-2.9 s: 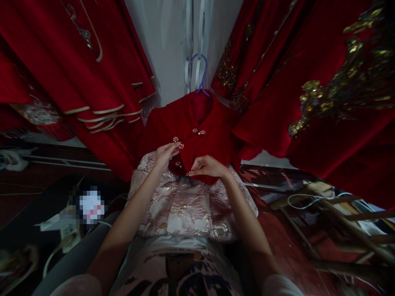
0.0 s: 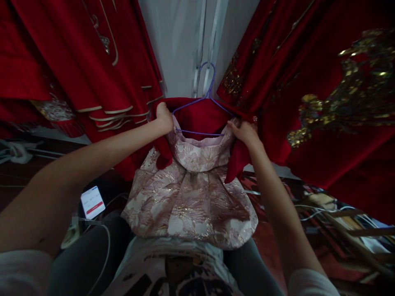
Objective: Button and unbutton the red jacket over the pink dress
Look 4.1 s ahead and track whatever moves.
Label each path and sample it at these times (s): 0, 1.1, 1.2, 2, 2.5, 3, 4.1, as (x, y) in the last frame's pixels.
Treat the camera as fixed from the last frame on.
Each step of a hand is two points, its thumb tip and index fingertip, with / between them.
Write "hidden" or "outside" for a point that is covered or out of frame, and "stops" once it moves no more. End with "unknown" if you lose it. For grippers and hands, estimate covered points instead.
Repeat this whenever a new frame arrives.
red jacket with jeweled buttons: (199, 117) (164, 138) stops
left hand: (184, 120)/(179, 117) (165, 113)/(165, 117) (158, 116)/(158, 121) (197, 142)/(196, 144) (193, 144)/(194, 147) (193, 145)/(194, 147) (152, 126)/(155, 129)
right hand: (228, 122)/(237, 126) (246, 122)/(245, 122) (252, 127)/(251, 128) (246, 128)/(242, 126) (259, 133)/(255, 132) (260, 132)/(256, 129) (241, 113)/(239, 110)

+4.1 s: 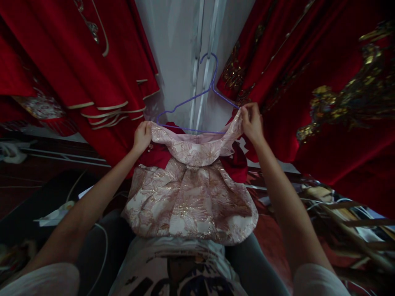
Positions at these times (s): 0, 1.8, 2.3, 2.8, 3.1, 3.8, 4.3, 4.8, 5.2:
red jacket with jeweled buttons: (158, 155) (170, 130) (181, 131) (181, 131) (185, 128) (193, 131) (199, 139) stops
pink brocade dress: (193, 187) (195, 189) (193, 207) stops
left hand: (150, 123)/(153, 126) (171, 94)/(170, 102) (184, 103)/(183, 107) (184, 109)/(181, 114) (186, 111)/(185, 112) (189, 115)/(186, 114) (195, 135)/(195, 129) (196, 141)/(193, 132) (196, 138)/(192, 135)
right hand: (244, 108)/(241, 105) (242, 110)/(239, 110) (236, 94)/(228, 112) (216, 116)/(221, 115) (237, 114)/(241, 110) (226, 121)/(231, 120) (204, 133)/(206, 129) (200, 144)/(204, 133) (203, 140)/(204, 136)

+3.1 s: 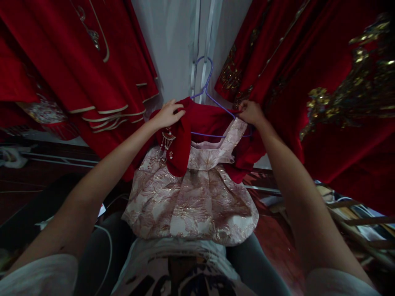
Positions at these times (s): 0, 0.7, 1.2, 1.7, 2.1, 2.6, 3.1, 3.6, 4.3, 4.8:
red jacket with jeweled buttons: (184, 130) (192, 132) (197, 140) (196, 138) (196, 140) (196, 139) (196, 140) (196, 139) (196, 137) (195, 136)
left hand: (185, 113)/(184, 115) (188, 117)/(185, 116) (194, 137)/(194, 131) (195, 142)/(192, 134) (195, 140)/(191, 137) (198, 142)/(199, 140) (200, 143)/(200, 143) (201, 142)/(201, 143) (179, 150)/(175, 143) (182, 147)/(178, 144)
right hand: (235, 115)/(238, 112) (224, 122)/(229, 121) (203, 134)/(204, 130) (199, 145)/(203, 134) (202, 141)/(203, 137) (203, 136)/(201, 134) (204, 139)/(201, 133) (203, 140)/(201, 131) (224, 149)/(227, 143) (191, 163)/(191, 154)

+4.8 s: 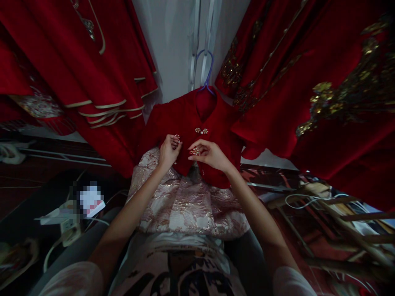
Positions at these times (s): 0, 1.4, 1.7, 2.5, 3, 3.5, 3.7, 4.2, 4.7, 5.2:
left hand: (181, 143)/(177, 140) (178, 143)/(177, 139) (177, 164)/(177, 160) (178, 165)/(177, 161) (180, 164)/(178, 161) (181, 164)/(179, 161) (180, 164)/(178, 161) (174, 162)/(176, 159) (179, 165)/(180, 163) (180, 163)/(178, 161)
right hand: (190, 159)/(190, 150) (185, 140)/(182, 138) (193, 159)/(192, 158) (182, 162)/(183, 160) (182, 162)/(182, 161) (183, 160)/(182, 159) (183, 161)/(181, 159) (188, 161)/(188, 157) (186, 163)/(185, 161) (184, 165)/(186, 163)

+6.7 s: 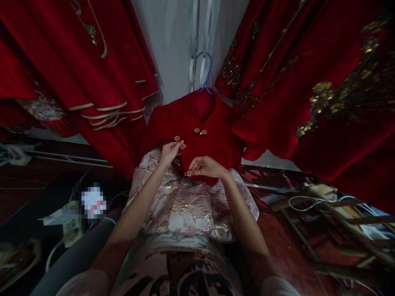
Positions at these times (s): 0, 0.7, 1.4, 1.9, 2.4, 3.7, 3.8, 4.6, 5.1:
red jacket with jeweled buttons: (193, 134) (196, 140) (196, 144) (196, 110) (198, 118) (160, 138) stops
pink brocade dress: (190, 206) (190, 206) (190, 206) (191, 188) (192, 187) (191, 191) (191, 191) (191, 189) (192, 186)
left hand: (184, 141)/(184, 145) (203, 133)/(203, 131) (200, 131)/(198, 130) (182, 115)/(176, 109) (164, 120)/(164, 121) (195, 137)/(194, 141) (194, 139)/(194, 143) (199, 143)/(200, 147) (172, 119)/(173, 118)
right hand: (190, 174)/(190, 171) (204, 176)/(202, 173) (206, 127)/(206, 120) (222, 111)/(233, 115) unknown

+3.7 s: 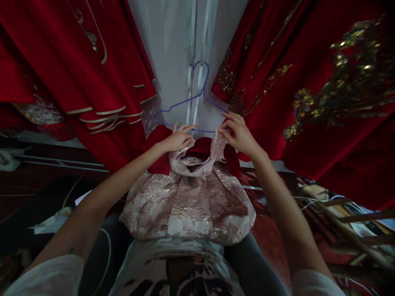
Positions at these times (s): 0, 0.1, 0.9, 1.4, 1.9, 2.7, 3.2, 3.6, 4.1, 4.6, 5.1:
red jacket with jeweled buttons: (159, 140) (159, 140) (159, 140) (159, 140) (159, 140) (159, 140) (156, 155) (157, 133) (184, 131) (183, 130) (189, 125)
left hand: (193, 141)/(192, 145) (192, 143)/(192, 146) (197, 146)/(198, 150) (171, 123)/(172, 122) (153, 130)/(151, 128) (160, 106)/(161, 108) (150, 140)/(150, 136) (155, 101)/(154, 106) (198, 114)/(192, 116) (190, 118)/(183, 119) (189, 119)/(184, 121)
right hand: (220, 132)/(219, 131) (235, 130)/(235, 129) (245, 115)/(244, 116) (237, 114)/(237, 115) (235, 114)/(237, 115) (234, 116)/(236, 119) (233, 116)/(235, 119) (232, 117)/(235, 120) (230, 111)/(230, 122) (213, 112)/(215, 118) (244, 116)/(241, 110)

